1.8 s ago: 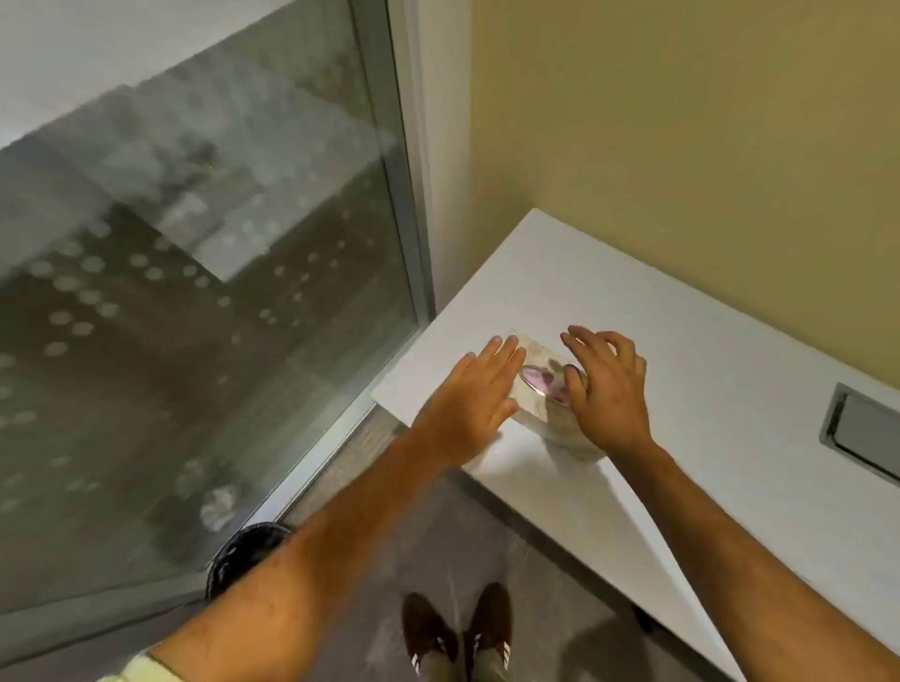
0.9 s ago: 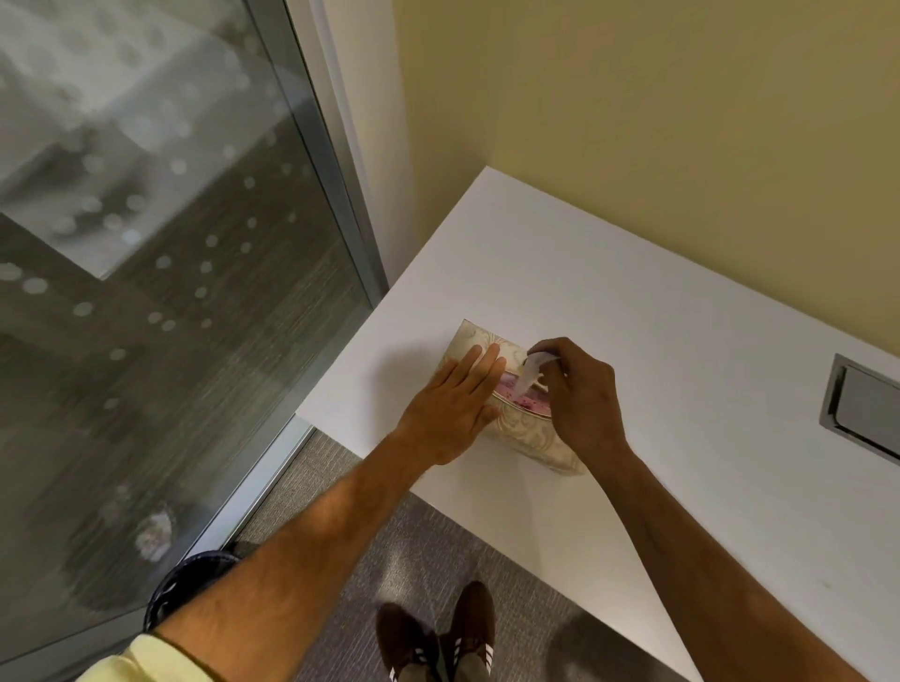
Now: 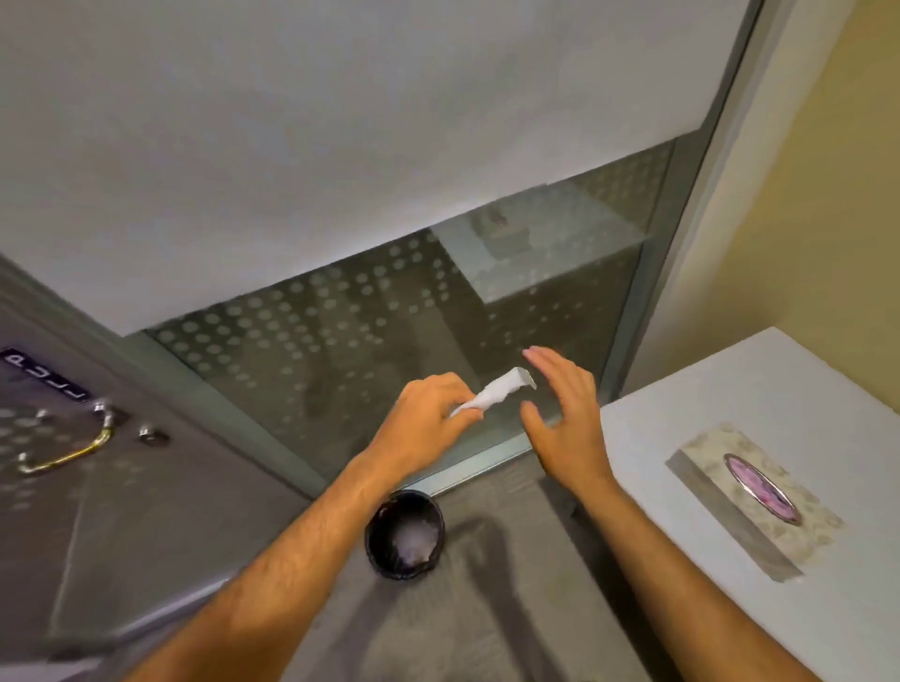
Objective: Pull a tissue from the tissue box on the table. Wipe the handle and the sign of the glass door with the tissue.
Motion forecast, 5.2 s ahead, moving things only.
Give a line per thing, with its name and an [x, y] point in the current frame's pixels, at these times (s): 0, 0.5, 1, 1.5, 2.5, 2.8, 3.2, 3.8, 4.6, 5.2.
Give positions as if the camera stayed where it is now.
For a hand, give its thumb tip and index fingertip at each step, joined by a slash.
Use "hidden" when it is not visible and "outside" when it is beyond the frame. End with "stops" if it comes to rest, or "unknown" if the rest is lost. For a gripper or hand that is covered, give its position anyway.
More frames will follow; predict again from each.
white paper tissue: [496, 391] [173, 519] [71, 471] [40, 397] [6, 389] [26, 392] [38, 399] [26, 415] [88, 445] [77, 453]
left hand: [479, 410]/[478, 412] [155, 525]/[173, 496] [33, 468]/[46, 434] outside outside stops
right hand: [527, 405]/[524, 355] [202, 510]/[181, 490] [91, 464]/[68, 449] [53, 392]/[54, 382] [18, 387]/[14, 379] [40, 391]/[36, 386] [52, 398]/[44, 393] [29, 424]/[28, 416] [90, 438]/[99, 426] [80, 441]/[91, 432]

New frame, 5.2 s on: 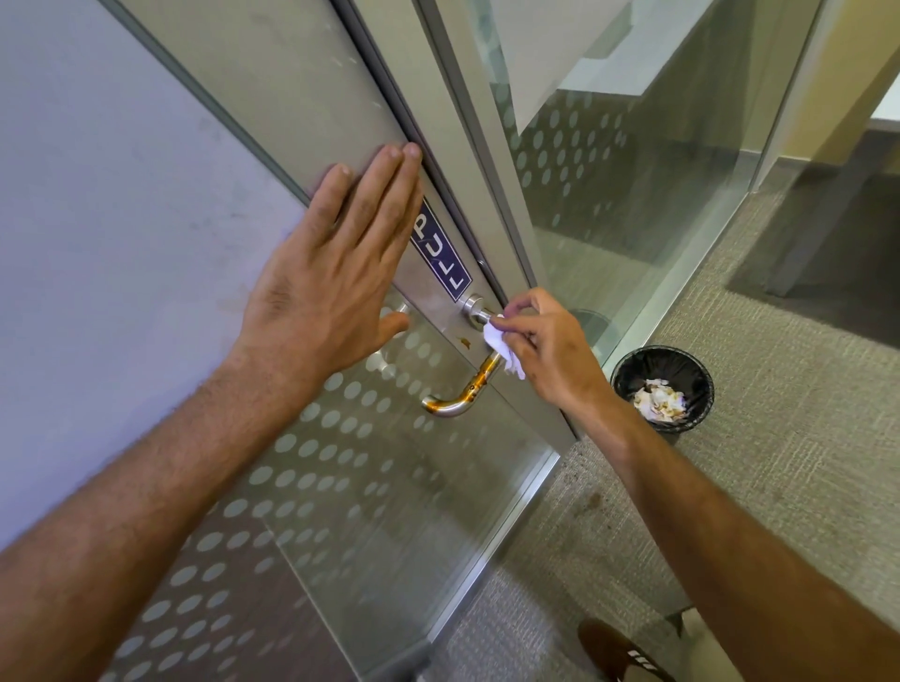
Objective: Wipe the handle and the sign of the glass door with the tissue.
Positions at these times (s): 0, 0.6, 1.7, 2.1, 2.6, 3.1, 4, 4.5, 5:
white paper tissue: [503, 347] [438, 412] [507, 379] [512, 315] [496, 385] [469, 356] [481, 375] [504, 385] [584, 327]
right hand: [506, 327]/[497, 320] [444, 414]/[437, 401] [505, 378]/[508, 360] [509, 319]/[507, 305] [493, 366]/[500, 355] [470, 351]/[471, 347] [488, 373]/[483, 373] [504, 366]/[506, 360] [588, 315]/[582, 285]

